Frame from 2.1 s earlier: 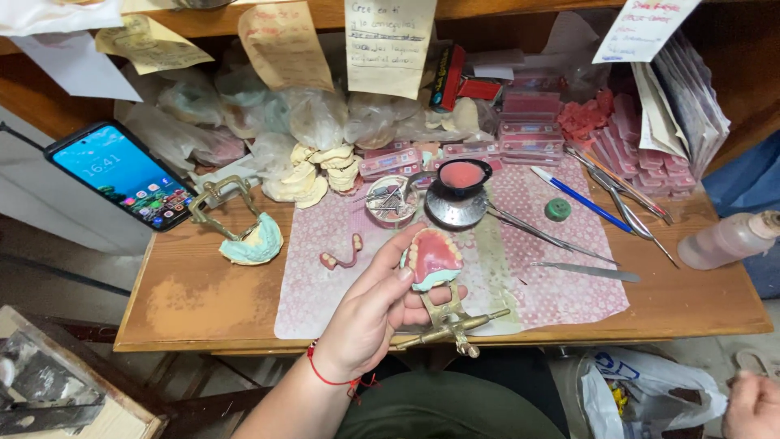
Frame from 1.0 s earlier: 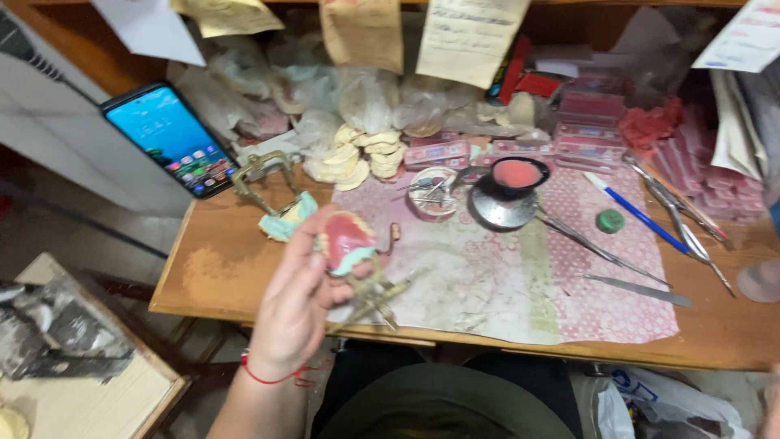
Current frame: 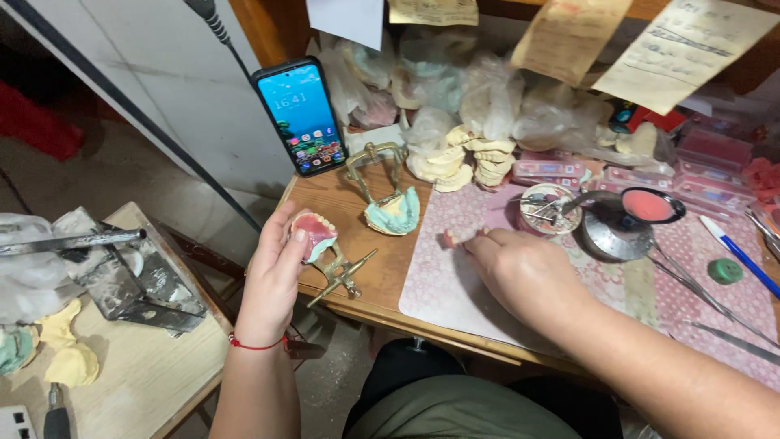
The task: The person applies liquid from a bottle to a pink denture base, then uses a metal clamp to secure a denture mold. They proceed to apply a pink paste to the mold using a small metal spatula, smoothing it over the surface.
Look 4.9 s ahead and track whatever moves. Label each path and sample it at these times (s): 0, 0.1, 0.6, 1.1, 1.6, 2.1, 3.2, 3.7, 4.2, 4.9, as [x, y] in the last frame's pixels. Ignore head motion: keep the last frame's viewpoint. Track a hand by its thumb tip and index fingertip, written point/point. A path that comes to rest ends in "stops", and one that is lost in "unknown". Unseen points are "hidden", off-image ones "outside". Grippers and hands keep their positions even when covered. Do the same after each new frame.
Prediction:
upper denture on brass articulator arm: [325, 252] [324, 250] [310, 246] stops
teal and cream dental cast on brass articulator: [388, 199] [388, 199] [388, 199] [388, 199] [388, 199] [391, 199] [549, 287] [550, 287] [542, 300] [542, 300]
pink U-shaped partial denture base: [461, 240] [442, 225] [381, 209] [394, 207] [399, 206] [399, 208] [620, 325] [647, 326] [717, 314] [651, 274]
left hand: [300, 234]/[287, 207] [292, 228]/[281, 202] [279, 215]/[271, 189] [384, 222]/[383, 217] [382, 222]/[382, 217] [377, 227]/[386, 207] [551, 327]/[562, 310] [553, 322]/[567, 313] [599, 333]/[592, 309] [568, 275]/[570, 256]
right hand: [474, 257]/[475, 255] [457, 241]/[456, 238] [404, 223]/[404, 220] [436, 211]/[408, 198] [440, 211]/[415, 208] [410, 239]/[405, 182] [563, 341]/[576, 281] [560, 348]/[585, 277] [727, 357]/[711, 349] outside

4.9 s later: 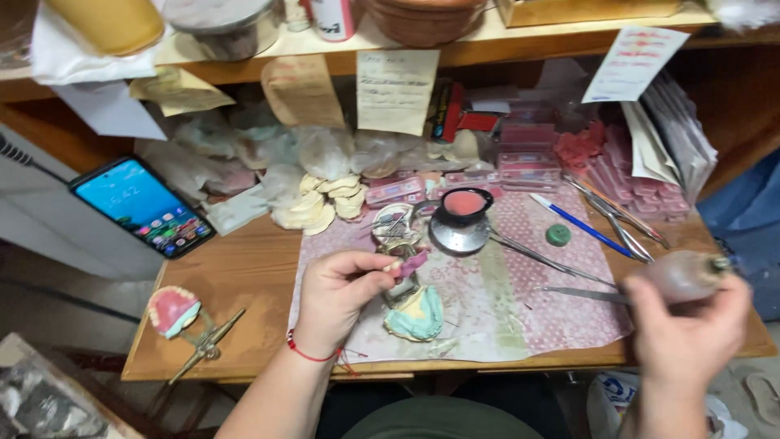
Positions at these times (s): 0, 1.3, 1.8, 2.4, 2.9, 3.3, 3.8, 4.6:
pink U-shaped partial denture base: [409, 265] [401, 266] [403, 268] [397, 265] [394, 266] [393, 265] [392, 259] [401, 262]
translucent plastic bottle with nozzle: [682, 277] [446, 301] [450, 302] [450, 299] [450, 298] [449, 297] [429, 299] [449, 296]
left hand: [395, 279]/[393, 261] [389, 278]/[385, 267] [386, 280]/[386, 266] [371, 280]/[374, 261] [368, 280]/[371, 262] [368, 283]/[369, 263] [381, 283]/[374, 266] [383, 286]/[380, 265]
right hand: [629, 278]/[696, 271] [424, 327]/[452, 283] [428, 326]/[454, 285] [428, 321]/[450, 285] [430, 317]/[452, 284] [431, 317]/[453, 282] [410, 318]/[435, 280] [426, 317]/[451, 275]

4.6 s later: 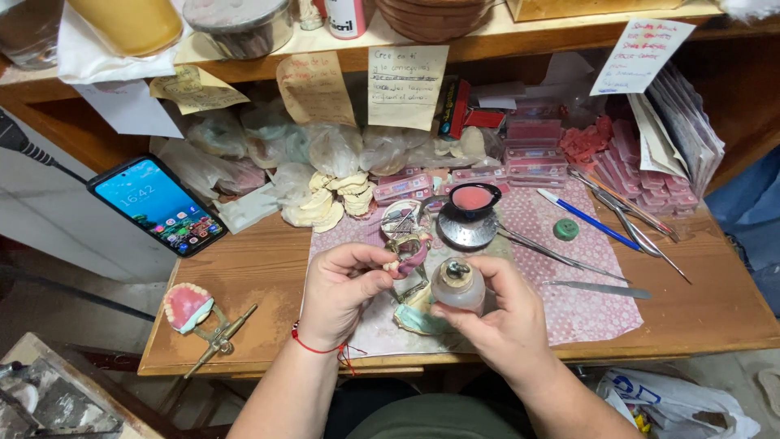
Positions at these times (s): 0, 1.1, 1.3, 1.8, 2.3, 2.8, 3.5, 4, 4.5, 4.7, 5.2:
pink U-shaped partial denture base: [411, 256] [411, 256] [420, 273] [437, 300] [433, 301] [434, 299] [438, 296] [436, 296] [436, 300] [432, 302] [430, 302]
translucent plastic bottle with nozzle: [458, 288] [760, 254] [739, 255] [707, 261] stops
left hand: [393, 280]/[390, 259] [402, 282]/[396, 268] [411, 297]/[407, 280] [421, 310]/[424, 301] [423, 314]/[424, 301] [426, 308]/[425, 308] [423, 304]/[430, 309] [427, 304]/[431, 306] [422, 308]/[428, 301] [420, 316]/[425, 290] [416, 313]/[419, 288]
right hand: [436, 310]/[460, 267] [719, 265]/[753, 246] [742, 275]/outside [467, 296]/[455, 283] [457, 295]/[439, 289] [460, 295]/[441, 298] [461, 296]/[442, 300] [462, 297]/[440, 301] [456, 304]/[439, 300] [443, 321]/[435, 296] [435, 326]/[432, 306]

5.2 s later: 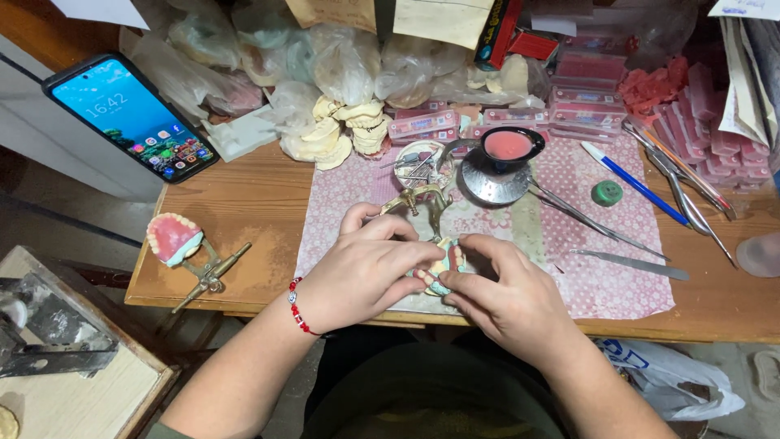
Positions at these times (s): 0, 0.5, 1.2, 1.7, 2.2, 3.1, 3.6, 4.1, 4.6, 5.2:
teal and cream dental cast on brass articulator: [433, 244] [433, 244] [433, 244] [428, 254] [405, 267] [171, 277] [309, 218] [378, 184] [378, 196] [379, 196]
pink U-shaped partial denture base: [446, 271] [450, 268] [443, 280] [441, 286] [419, 307] [215, 332] [336, 257] [405, 213] [407, 226] [408, 225]
metal wax spatula: [575, 213] [575, 213] [575, 213] [575, 213] [575, 213] [575, 213] [557, 207] [602, 232] [620, 253] [626, 207]
thin metal carving tool: [629, 239] [629, 239] [629, 239] [629, 239] [629, 239] [629, 239] [613, 229] [593, 218] [630, 199] [630, 199]
left hand: [429, 283]/[436, 256] [432, 276]/[428, 278] [421, 296]/[424, 263] [407, 306]/[377, 243] [426, 346]/[376, 233] [246, 372]/[39, 279] [356, 297]/[254, 195] [423, 243]/[342, 153] [420, 252]/[344, 161] [422, 253]/[348, 161]
right hand: [449, 297]/[448, 275] [447, 295]/[447, 274] [453, 312]/[462, 239] [440, 309]/[464, 227] [421, 334]/[468, 257] outside/[262, 399] [574, 233]/[581, 225] [622, 227]/[598, 208] [630, 257]/[613, 243] [636, 240]/[609, 210]

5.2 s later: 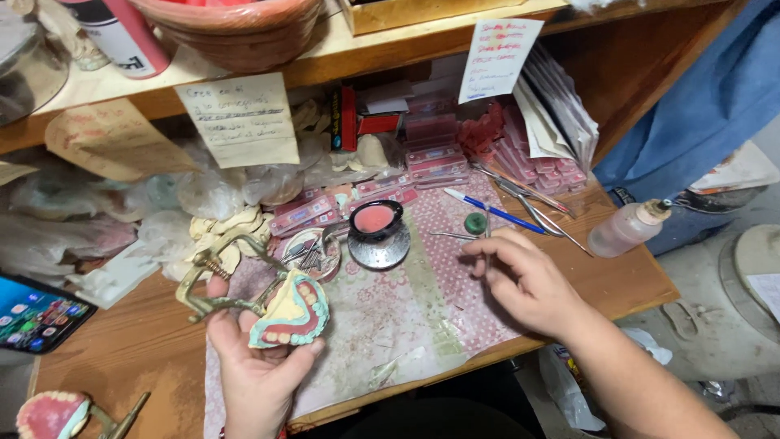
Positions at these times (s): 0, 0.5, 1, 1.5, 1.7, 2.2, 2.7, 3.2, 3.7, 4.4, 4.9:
metal wax spatula: [486, 238] [436, 257] [449, 264] stops
right hand: [493, 271]/[465, 252] [448, 273]/[435, 258] [505, 170]/[499, 162] [502, 158]/[500, 154] [488, 155]/[487, 148] [394, 201]/[382, 190] [510, 169]/[495, 158] [504, 158]/[496, 151] [478, 164]/[467, 159] [478, 144]/[478, 144] [386, 203]/[384, 202]

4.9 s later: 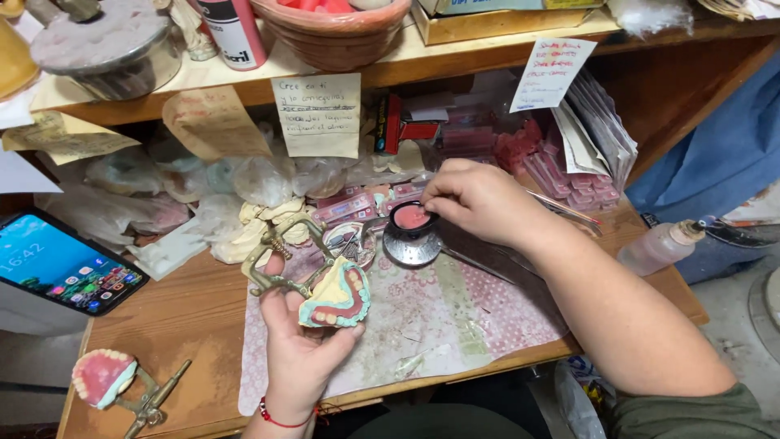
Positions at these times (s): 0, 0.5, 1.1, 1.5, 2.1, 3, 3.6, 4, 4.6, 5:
teal and cream dental cast on brass articulator: [318, 280] [319, 283] [318, 284] [318, 282] [318, 283] [326, 288] [319, 281] [327, 284] [332, 283] [338, 292]
pink U-shaped partial denture base: [344, 307] [344, 312] [345, 312] [344, 310] [344, 308] [349, 312] [344, 306] [351, 308] [356, 306] [363, 315]
metal wax spatula: [478, 265] [478, 265] [478, 265] [478, 265] [478, 265] [486, 279] [477, 244] [471, 239] stops
left hand: [359, 328]/[277, 261] [360, 331]/[281, 266] [360, 331]/[282, 265] [359, 330]/[283, 267] [359, 329]/[284, 269] [361, 332]/[292, 272] [358, 326]/[284, 268] [361, 328]/[291, 265] [366, 328]/[295, 265] [370, 333]/[309, 274]
right hand: [430, 201]/[428, 200] [551, 165]/[537, 155] [525, 164]/[524, 164] [526, 166]/[529, 163] [419, 207]/[414, 203] [502, 287]/[478, 276] [464, 245]/[458, 241] [477, 234]/[458, 235] stops

